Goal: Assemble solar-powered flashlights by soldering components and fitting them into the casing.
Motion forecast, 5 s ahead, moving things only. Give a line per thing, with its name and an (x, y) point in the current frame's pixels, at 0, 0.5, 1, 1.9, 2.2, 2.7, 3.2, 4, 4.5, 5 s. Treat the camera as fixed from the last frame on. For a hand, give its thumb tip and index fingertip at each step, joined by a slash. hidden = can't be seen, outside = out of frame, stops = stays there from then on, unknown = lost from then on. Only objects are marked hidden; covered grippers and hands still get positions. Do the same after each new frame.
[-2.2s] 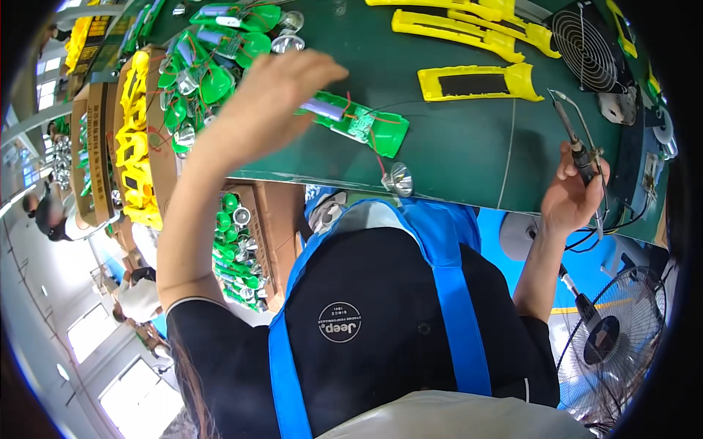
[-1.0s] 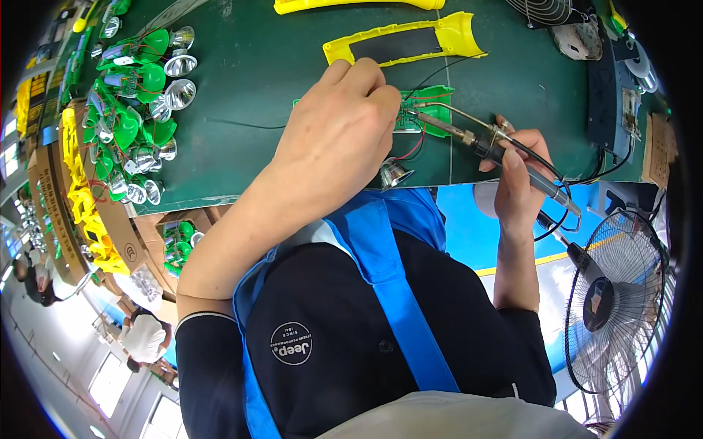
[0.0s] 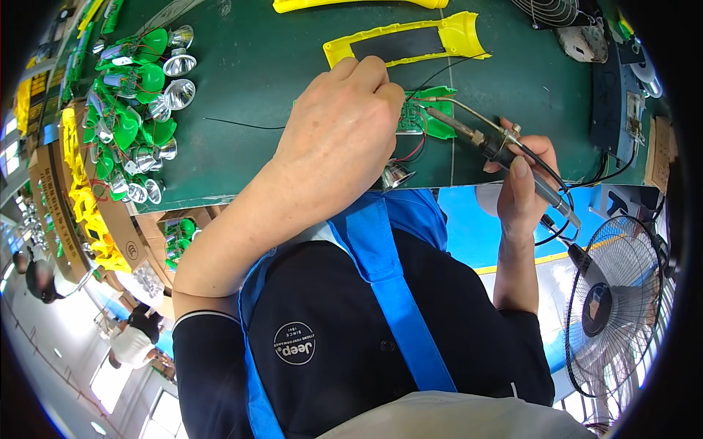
soldering iron with solder feeder: (501, 154) (537, 129) (478, 67) (481, 89) (478, 89) (491, 92) (480, 92) (520, 92) (533, 68) (514, 73)
green flashlight half with battery and reflector: (413, 113) (410, 118) (346, 132) stops
yellow casing with solar panel: (403, 43) (403, 43) (409, 42) (413, 83) (413, 83) (413, 83) (413, 83) (413, 83) (427, 78) (401, 88)
left hand: (376, 116)/(379, 114) (372, 113)/(371, 109) (374, 72)/(378, 53) (361, 79)/(359, 80) (358, 81)/(357, 76) (359, 79)/(358, 76) (357, 80)/(358, 78) (355, 75)/(355, 75) (378, 125)/(384, 116) (387, 98)/(389, 90)
right hand: (516, 160)/(512, 143) (554, 157)/(551, 127) (452, 70)/(472, 40) (486, 78)/(483, 75) (482, 79)/(481, 76) (499, 82)/(496, 79) (484, 82)/(483, 79) (539, 98)/(525, 83) (555, 79)/(537, 53) (536, 78)/(518, 62)

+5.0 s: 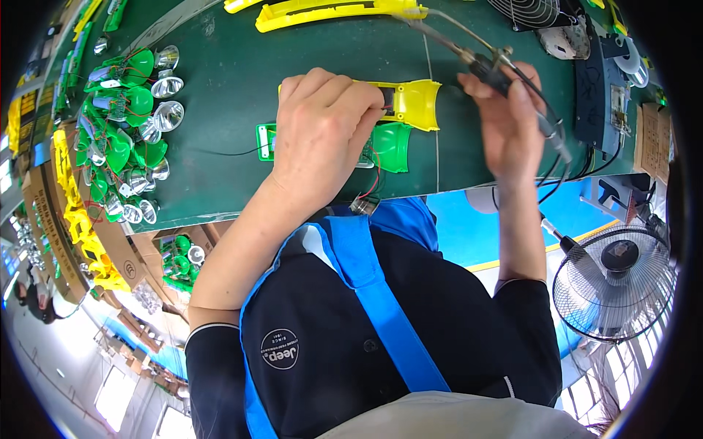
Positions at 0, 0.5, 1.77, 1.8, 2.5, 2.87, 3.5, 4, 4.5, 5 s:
soldering iron with solder feeder: (497, 79) (485, 98) (480, 102) (476, 104) (496, 101) (486, 126) (469, 124) (461, 134) (481, 138) (543, 66)
yellow casing with solar panel: (384, 101) (391, 105) (395, 103) (397, 103) (357, 99) (357, 99) (357, 99) (357, 99) (357, 99) (371, 104)
left hand: (371, 112)/(373, 105) (371, 108)/(370, 106) (376, 102)/(371, 104) (377, 100)/(371, 104) (248, 138)/(252, 118) (336, 158)/(338, 154) (335, 152)/(337, 149) (335, 151)/(338, 148) (336, 149)/(337, 149) (328, 105)/(329, 72)
right hand: (519, 83)/(500, 68) (489, 90)/(484, 86) (506, 114)/(491, 95) (499, 117)/(486, 96) (520, 112)/(500, 97) (512, 122)/(495, 118) (478, 110)/(470, 112) (466, 121)/(466, 117) (493, 125)/(484, 123) (559, 108)/(559, 62)

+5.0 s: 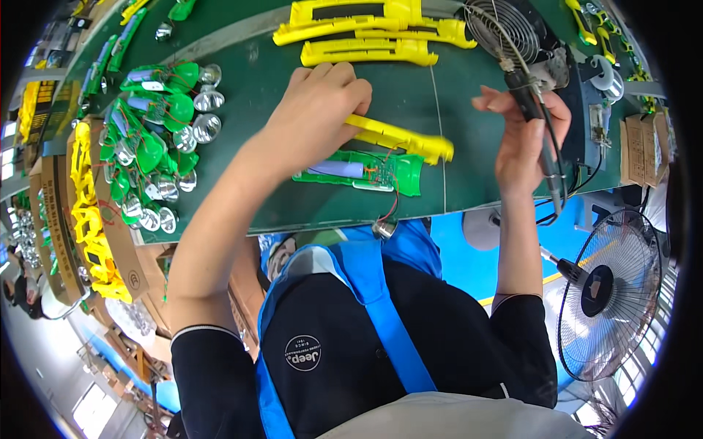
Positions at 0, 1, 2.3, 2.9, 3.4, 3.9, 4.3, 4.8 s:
soldering iron with solder feeder: (525, 97) (426, 71) (495, 167) (470, 170) (466, 173) (480, 166) (513, 130) (435, 102)
yellow casing with solar panel: (390, 136) outside hidden hidden hidden hidden hidden hidden
green flashlight half with battery and reflector: hidden outside (394, 142) (390, 140) (390, 140) (390, 140) (383, 144) (340, 164)
yellow casing with solar panel: (368, 52) (361, 79) (383, 85) (383, 85) (383, 85) (383, 85) (383, 85) (374, 84)
left hand: (354, 135)/(358, 106) outside (373, 167)/(383, 158) (366, 151)/(370, 145) (368, 151)/(369, 145) (371, 153)/(369, 145) (361, 155)/(360, 150) (376, 125)/(376, 116)
right hand: (538, 126)/(537, 92) (420, 94)/(427, 69) (520, 174)/(506, 165) (479, 167)/(476, 160) (470, 171)/(471, 162) (493, 171)/(485, 159) (526, 158)/(529, 128) (423, 107)/(428, 81)

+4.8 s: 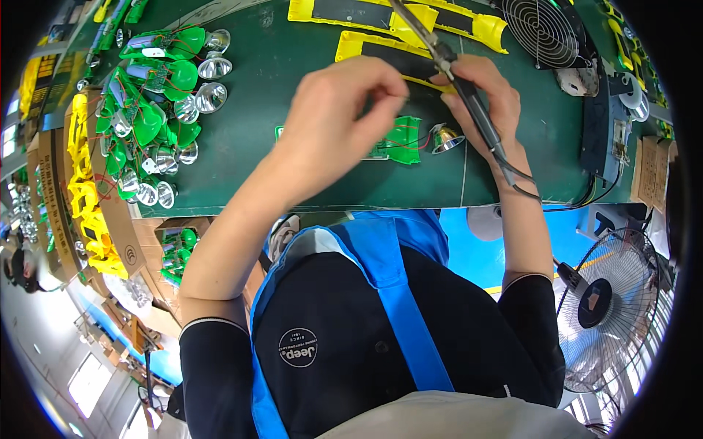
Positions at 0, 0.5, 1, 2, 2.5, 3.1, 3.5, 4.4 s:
soldering iron with solder feeder: (464, 88) (501, 123) (481, 124) (497, 127) (501, 127) (520, 111) (501, 109) (509, 137)
yellow casing with solar panel: (398, 60) (424, 110) (425, 112) (425, 112) (425, 112) (437, 111) (428, 117) (411, 108)
left hand: (398, 106)/(400, 96) (376, 102)/(378, 93) (384, 97)/(377, 96) (378, 99)/(375, 95) (372, 98)/(372, 94) (397, 139)/(397, 135) (413, 126)/(421, 117) (422, 117)/(411, 122)
right hand: (449, 91)/(458, 64) (507, 119)/(505, 110) (486, 116)/(484, 112) (512, 123)/(504, 118) (516, 125)/(506, 118) (533, 120)/(525, 103) (528, 120)/(509, 101) (517, 129)/(509, 127)

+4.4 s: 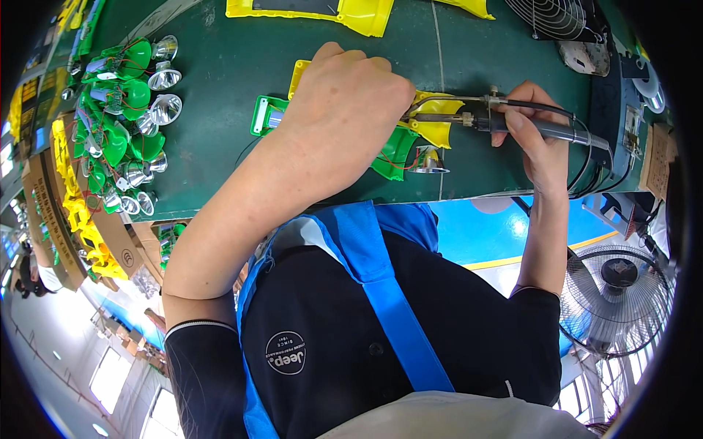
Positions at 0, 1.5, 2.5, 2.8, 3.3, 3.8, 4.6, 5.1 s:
soldering iron with solder feeder: (500, 122) (529, 113) (468, 147) (470, 147) (487, 142) (478, 126) (502, 126) (460, 43)
green flashlight half with battery and reflector: (390, 151) (390, 151) (390, 151) (390, 151) (390, 151) (390, 151) (390, 151) (354, 156)
yellow casing with solar panel: (417, 113) (417, 113) (417, 113) (417, 113) (417, 113) (381, 96) (374, 89) (352, 127)
left hand: (390, 103)/(378, 108) (262, 158)/(259, 149) (335, 145)/(335, 146) (335, 145)/(334, 146) (332, 145)/(333, 147) (329, 78)/(339, 64) (311, 60)/(315, 49) (304, 144)/(310, 116)
right hand: (508, 113)/(501, 110) (553, 122)/(533, 106) (475, 139)/(471, 129) (475, 139)/(472, 129) (502, 134)/(487, 126) (487, 161)/(498, 121) (513, 164)/(524, 117) (421, 31)/outside

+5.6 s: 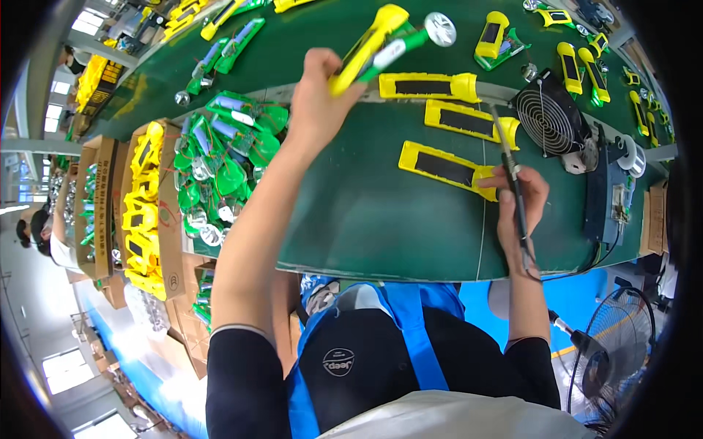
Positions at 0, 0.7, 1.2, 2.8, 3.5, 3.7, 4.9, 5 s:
soldering iron with solder feeder: (513, 184) (496, 184) (468, 193) (505, 238) (493, 243) (491, 245) (486, 243) (483, 244)
green flashlight half with battery and reflector: (387, 55) (385, 34) (385, 34) hidden hidden hidden hidden hidden
yellow casing with solar panel: (368, 49) (372, 25) (372, 25) hidden hidden hidden hidden hidden
yellow casing with solar panel: (448, 169) (445, 170) (413, 158) stops
green flashlight half with battery and reflector: (239, 44) (233, 44) (342, 192) (436, 210) stops
left hand: (357, 87)/(333, 64) (244, 53)/(232, 42) (344, 207)/(354, 160) (422, 218)/(427, 211) (417, 217)/(420, 211) (419, 213)/(419, 212) (404, 221)/(402, 220) (403, 226)/(403, 219)
right hand: (504, 192)/(518, 169) (489, 208)/(498, 182) (443, 198)/(458, 170) (515, 238)/(509, 232) (496, 241)/(497, 236) (493, 247)/(497, 237) (492, 240)/(492, 233) (489, 239)/(490, 233)

